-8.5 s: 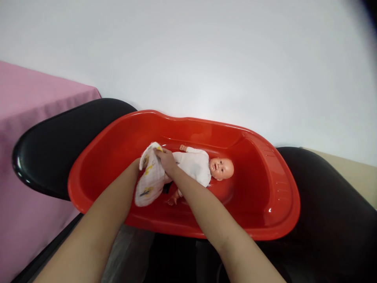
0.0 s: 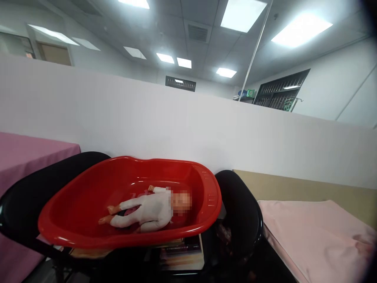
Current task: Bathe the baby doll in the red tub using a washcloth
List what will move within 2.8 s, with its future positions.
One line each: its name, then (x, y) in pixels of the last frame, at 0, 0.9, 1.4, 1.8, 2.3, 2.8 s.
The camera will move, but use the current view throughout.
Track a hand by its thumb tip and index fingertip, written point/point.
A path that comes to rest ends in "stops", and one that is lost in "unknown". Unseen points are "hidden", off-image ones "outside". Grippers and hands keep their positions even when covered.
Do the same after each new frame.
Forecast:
white patterned washcloth: hidden hidden outside (160, 253) (161, 255) (162, 258)

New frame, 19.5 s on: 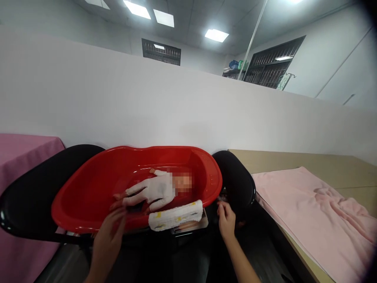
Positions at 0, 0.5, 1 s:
right hand: (217, 203)/(211, 204) (195, 218)/(192, 206) (219, 266)/(215, 264)

